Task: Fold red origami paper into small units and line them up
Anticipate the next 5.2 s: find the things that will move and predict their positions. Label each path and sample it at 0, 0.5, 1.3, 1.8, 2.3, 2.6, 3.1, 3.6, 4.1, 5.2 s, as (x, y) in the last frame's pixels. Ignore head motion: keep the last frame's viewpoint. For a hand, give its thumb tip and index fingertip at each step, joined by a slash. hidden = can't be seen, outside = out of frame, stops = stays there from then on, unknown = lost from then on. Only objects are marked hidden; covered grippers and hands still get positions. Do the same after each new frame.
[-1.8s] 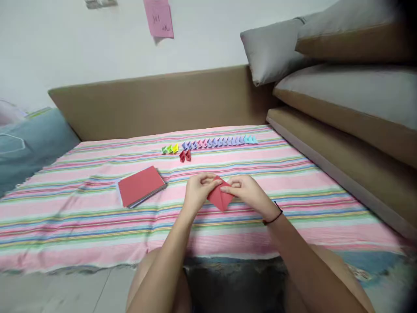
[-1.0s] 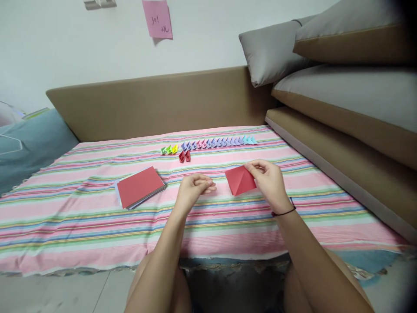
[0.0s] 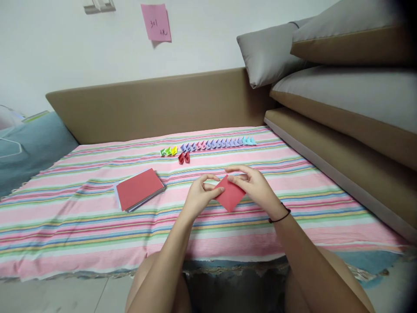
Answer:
red folded origami paper: (230, 193) (226, 185) (226, 172) (234, 175) (240, 172) (246, 174) (249, 182) (249, 184) (251, 186) (239, 176)
left hand: (227, 187)/(220, 181) (222, 180)/(222, 169) (223, 162)/(223, 152) (232, 168)/(230, 154) (240, 176)/(237, 152) (241, 164)/(237, 146) (242, 163)/(241, 156) (241, 162)/(239, 159) (244, 164)/(244, 162) (227, 156)/(228, 156)
right hand: (228, 179)/(225, 172) (238, 190)/(231, 177) (239, 179)/(233, 163) (248, 183)/(241, 167) (253, 158)/(249, 165) (254, 158)/(252, 162) (256, 162)/(257, 165) (256, 161)/(258, 164) (252, 167)/(251, 163) (241, 165)/(237, 158)

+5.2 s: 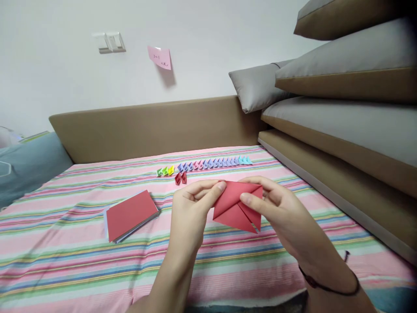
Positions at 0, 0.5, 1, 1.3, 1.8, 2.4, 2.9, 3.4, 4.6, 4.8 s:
red folded origami paper: (238, 205) (233, 198) (234, 198) (233, 200) (232, 201) (228, 199) (224, 192) (231, 197) (224, 185) (222, 182)
left hand: (225, 184)/(226, 183) (222, 181)/(221, 180) (221, 180)/(221, 180) (222, 182)/(222, 182) (223, 183)/(223, 182) (218, 182)/(218, 183) (213, 177)/(212, 177) (222, 181)/(223, 182) (210, 176)/(209, 175) (208, 175)/(207, 175)
right hand: (240, 195)/(236, 185) (230, 191)/(226, 183) (231, 191)/(228, 184) (229, 192)/(228, 184) (234, 191)/(238, 185) (243, 182)/(243, 175) (234, 187)/(227, 179) (224, 197)/(219, 194) (212, 200)/(211, 191) (210, 202)/(213, 196)

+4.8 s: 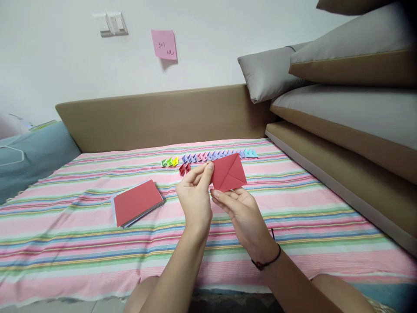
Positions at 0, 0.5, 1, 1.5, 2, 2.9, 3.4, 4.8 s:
red folded origami paper: (228, 173) (226, 174) (235, 173) (236, 180) (239, 181) (231, 183) (237, 176) (241, 185)
left hand: (213, 165)/(212, 165) (211, 164)/(210, 164) (219, 167)/(217, 168) (236, 182)/(229, 174) (225, 184)/(220, 180) (230, 184)/(222, 176) (226, 178)/(225, 174) (228, 189)/(231, 183)
right hand: (215, 192)/(218, 186) (213, 192)/(210, 196) (233, 178)/(230, 171) (240, 182)/(240, 186) (243, 182)/(240, 185) (248, 186)/(246, 189) (251, 179)/(249, 182) (256, 190)/(252, 182)

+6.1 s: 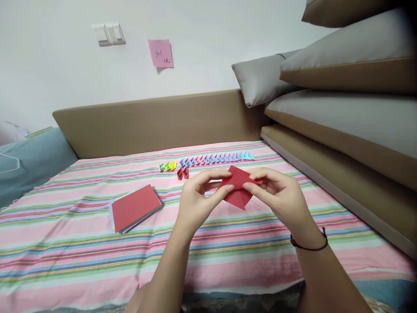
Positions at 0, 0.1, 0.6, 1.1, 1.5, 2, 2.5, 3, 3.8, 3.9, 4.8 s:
red folded origami paper: (238, 187) (239, 188) (245, 196) (247, 203) (247, 204) (241, 193) (238, 191) (238, 192) (238, 193) (237, 193) (223, 176)
left hand: (233, 187)/(231, 175) (235, 184)/(227, 167) (238, 183)/(234, 179) (239, 187)/(238, 185) (239, 186)/(237, 187) (224, 177)/(226, 180) (224, 175)/(226, 179) (224, 176)/(225, 178) (225, 176)/(227, 179) (225, 176)/(226, 180) (206, 170)/(207, 170)
right hand: (245, 184)/(249, 184) (242, 185)/(247, 183) (246, 180)/(249, 180) (248, 185)/(249, 182) (249, 185)/(248, 183) (244, 187)/(241, 172) (233, 186)/(226, 180) (236, 184)/(231, 183) (246, 176)/(247, 185) (248, 175)/(252, 187) (225, 184)/(218, 178)

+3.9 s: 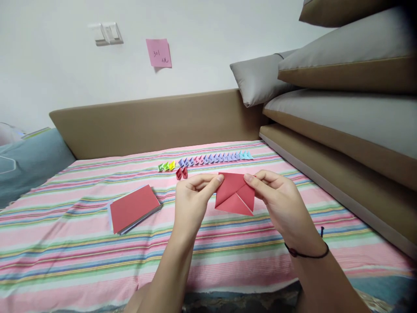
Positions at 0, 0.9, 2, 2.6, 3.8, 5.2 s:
red folded origami paper: (235, 193) (221, 175) (228, 179) (222, 176) (221, 170) (228, 186)
left hand: (223, 176)/(224, 180) (204, 170)/(205, 170) (213, 172)/(214, 173) (207, 171)/(208, 172) (204, 170)/(206, 173) (230, 187)/(226, 182)
right hand: (246, 175)/(250, 187) (223, 184)/(217, 178) (219, 186)/(216, 187) (213, 190)/(210, 195) (215, 188)/(214, 191) (235, 188)/(231, 189)

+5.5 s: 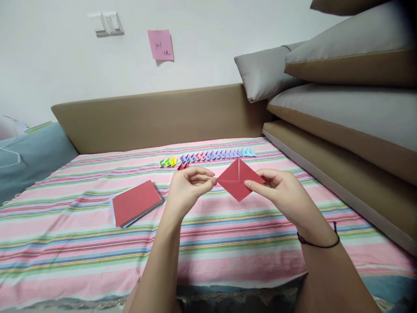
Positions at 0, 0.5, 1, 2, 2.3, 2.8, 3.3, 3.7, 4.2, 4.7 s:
red folded origami paper: (239, 180) (238, 185) (227, 181) (233, 175) (233, 186) (230, 188) (230, 185) (234, 189) (232, 186) (235, 183)
left hand: (218, 180)/(213, 177) (237, 186)/(232, 178) (226, 184)/(219, 177) (228, 177)/(225, 173) (229, 180)/(225, 170) (230, 181)/(224, 168) (229, 181)/(229, 171) (231, 186)/(235, 174) (232, 185)/(236, 175) (236, 182)/(236, 168)
right hand: (245, 182)/(242, 182) (239, 184)/(236, 186) (255, 182)/(254, 185) (238, 186)/(237, 182) (240, 183)/(237, 173) (238, 180)/(235, 173) (251, 186)/(237, 176) (252, 192)/(244, 183) (251, 188)/(249, 185) (252, 176)/(256, 182)

